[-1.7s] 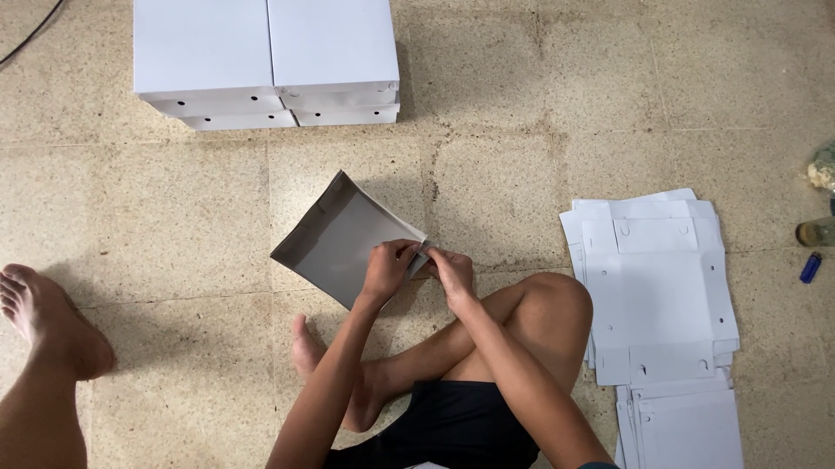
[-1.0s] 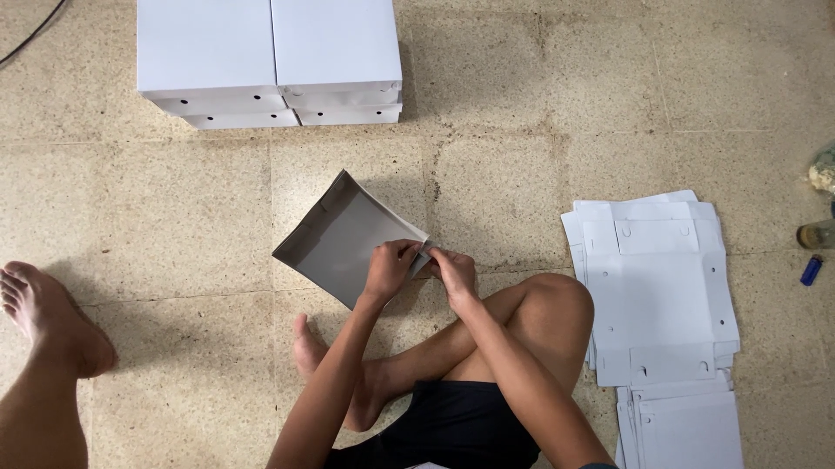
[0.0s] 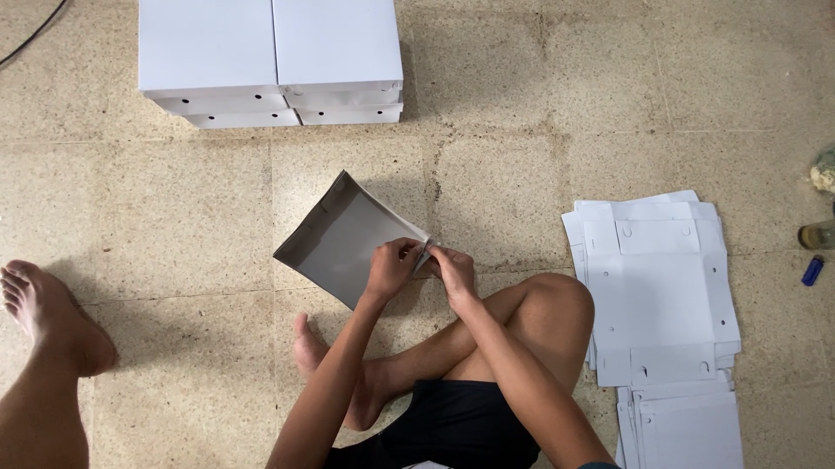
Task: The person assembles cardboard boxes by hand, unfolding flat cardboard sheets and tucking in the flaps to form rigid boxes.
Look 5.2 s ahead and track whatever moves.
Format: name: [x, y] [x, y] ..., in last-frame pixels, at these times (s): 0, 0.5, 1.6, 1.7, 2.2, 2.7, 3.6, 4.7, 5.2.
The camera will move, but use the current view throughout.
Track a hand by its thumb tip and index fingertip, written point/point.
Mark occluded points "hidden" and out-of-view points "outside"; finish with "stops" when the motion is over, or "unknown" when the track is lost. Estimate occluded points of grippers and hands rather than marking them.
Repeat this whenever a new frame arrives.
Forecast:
open cardboard box with grey interior: [351, 245] [351, 246] [352, 247] [349, 249] [349, 250] [354, 248] [400, 204] [393, 196] [392, 197]
left hand: [417, 249]/[417, 247] [414, 247]/[415, 248] [415, 249]/[423, 239] [414, 249]/[423, 238] [414, 249]/[420, 243] [420, 251]/[425, 246] [382, 251]/[368, 256] [371, 250]/[367, 249] [371, 254]/[374, 237]
right hand: [430, 249]/[432, 253] [431, 247]/[430, 255] [428, 248]/[427, 252] [426, 252]/[426, 249] [421, 254]/[423, 246] [422, 251]/[434, 234] [441, 253]/[442, 250] [433, 247]/[437, 244] [429, 251]/[423, 216]

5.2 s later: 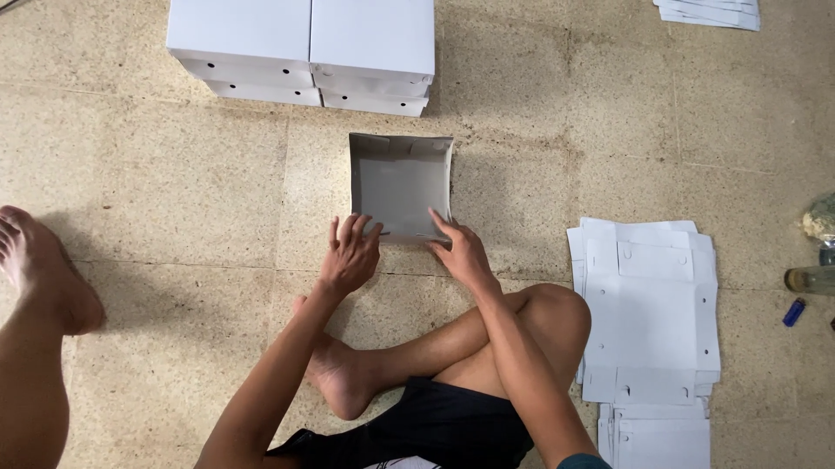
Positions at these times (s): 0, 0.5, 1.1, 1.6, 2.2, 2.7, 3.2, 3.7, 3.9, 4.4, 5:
open cardboard box with grey interior: [401, 189] [403, 181] [400, 195] [401, 191] [401, 184] [402, 212] [401, 195] [404, 187] [405, 184] [390, 196] [394, 201]
left hand: [372, 243]/[377, 226] [368, 233]/[355, 206] [370, 234]/[366, 224] [371, 238]/[365, 216] [352, 224]/[320, 214] [364, 244]/[360, 222] [371, 244]/[368, 217] [363, 231]/[339, 226] [352, 229]/[342, 230] [375, 248]/[345, 208] [376, 249]/[355, 209]
right hand: [430, 247]/[429, 212] [424, 240]/[439, 213] [429, 235]/[434, 213] [429, 239]/[437, 212] [440, 263]/[465, 225] [433, 256]/[462, 217] [430, 241]/[438, 221] [430, 242]/[446, 218] [436, 247]/[482, 210] [448, 245]/[475, 209] [419, 243]/[435, 218]

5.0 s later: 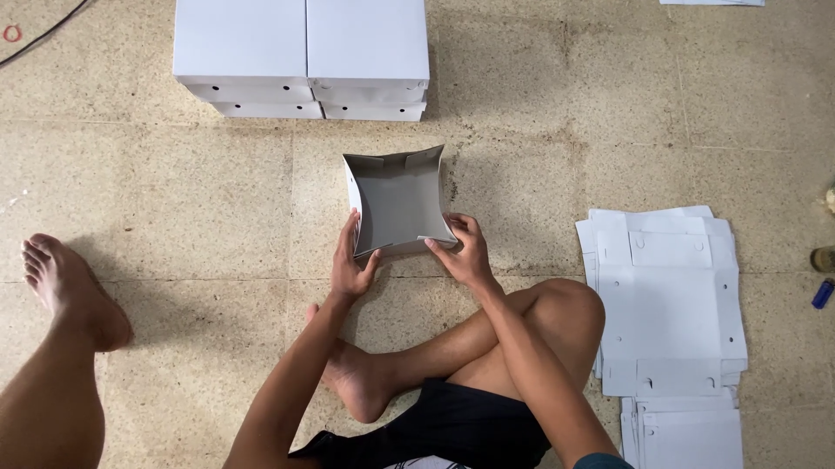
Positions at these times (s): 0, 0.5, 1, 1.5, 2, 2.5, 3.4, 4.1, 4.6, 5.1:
open cardboard box with grey interior: [398, 203] [399, 203] [396, 203] [405, 192] [387, 184] [404, 199] [404, 183] [391, 197] [394, 200] [393, 204]
left hand: [383, 251]/[360, 214] [381, 250]/[361, 215] [379, 245]/[363, 214] [384, 243]/[346, 222] [365, 240]/[351, 216] [393, 251]/[367, 215] [353, 228]/[330, 232] [385, 246]/[347, 212] [381, 243]/[356, 214] [377, 241]/[359, 216]
right hand: [425, 243]/[440, 217] [422, 242]/[447, 217] [429, 239]/[439, 212] [435, 237]/[445, 223] [462, 247]/[468, 226] [433, 245]/[447, 206] [435, 243]/[463, 204] [432, 239]/[453, 199] [427, 239]/[439, 218] [424, 240]/[434, 214]

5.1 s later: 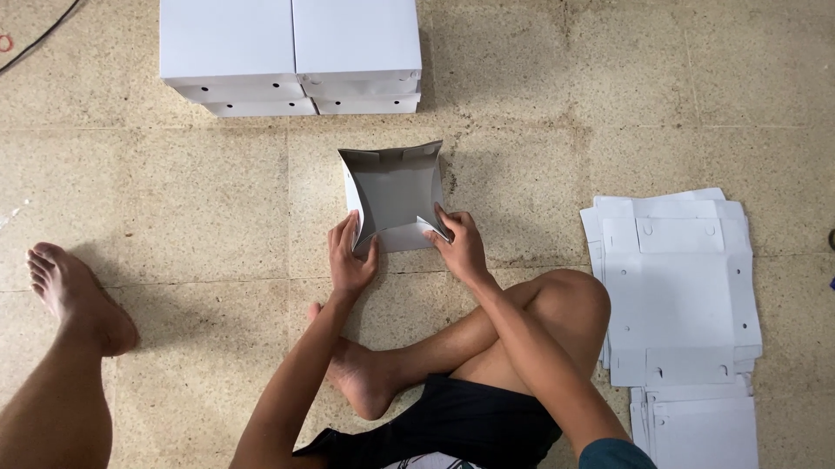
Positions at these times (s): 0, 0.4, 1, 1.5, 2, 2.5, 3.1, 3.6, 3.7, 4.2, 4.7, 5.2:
open cardboard box with grey interior: [393, 199] [401, 193] [402, 180] [378, 180] [398, 189] [396, 192] [405, 185] [394, 191] [398, 188] [409, 195] [405, 193] [401, 178]
left hand: [378, 237]/[359, 213] [376, 246]/[361, 215] [366, 237]/[363, 251] [359, 240]/[344, 213] [380, 245]/[367, 223] [380, 242]/[369, 213] [377, 238]/[366, 212] [372, 234]/[341, 213] [383, 241]/[360, 212] [402, 266]/[373, 219] [392, 251]/[371, 219] [374, 234]/[342, 220]
right hand: [426, 235]/[435, 207] [438, 237]/[446, 202] [440, 225]/[453, 207] [458, 238]/[455, 228] [438, 238]/[464, 187] [435, 233]/[439, 211] [444, 238]/[453, 203] [462, 231]/[480, 188] [454, 233]/[477, 183] [456, 230]/[465, 210] [446, 238]/[455, 205] [458, 229]/[470, 199]

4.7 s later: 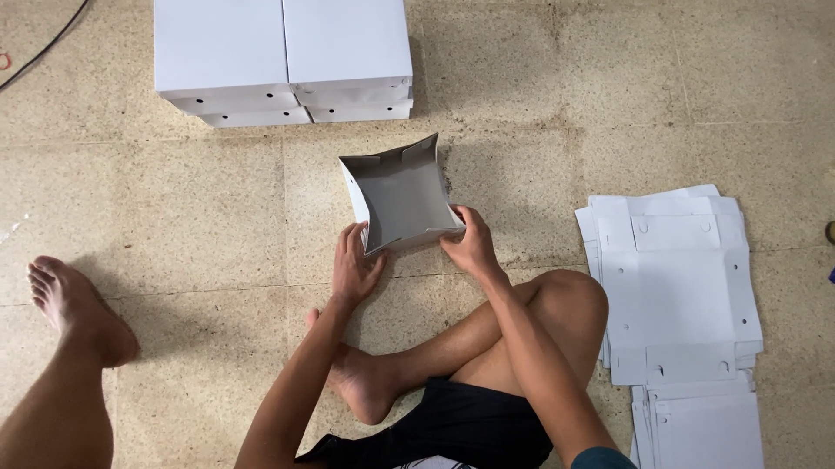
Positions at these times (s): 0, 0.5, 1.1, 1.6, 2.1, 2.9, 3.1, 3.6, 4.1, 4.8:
open cardboard box with grey interior: [401, 197] [396, 183] [392, 198] [398, 200] [398, 201] [397, 201] [397, 201] [394, 201] [344, 204] [258, 190]
left hand: [389, 255]/[367, 224] [370, 239]/[338, 226] [374, 250]/[346, 220] [396, 259]/[357, 218] [396, 257]/[356, 217] [394, 258]/[358, 222] [394, 258]/[358, 223] [392, 256]/[356, 222] [321, 243]/[309, 230] [306, 250]/[256, 250]
right hand: [443, 240]/[450, 207] [454, 231]/[465, 201] [453, 237]/[474, 192] [449, 237]/[453, 211] [449, 236]/[453, 215] [448, 239]/[455, 220] [447, 238]/[454, 219] [444, 239]/[451, 220] [397, 246]/[404, 226] [313, 248]/[319, 222]

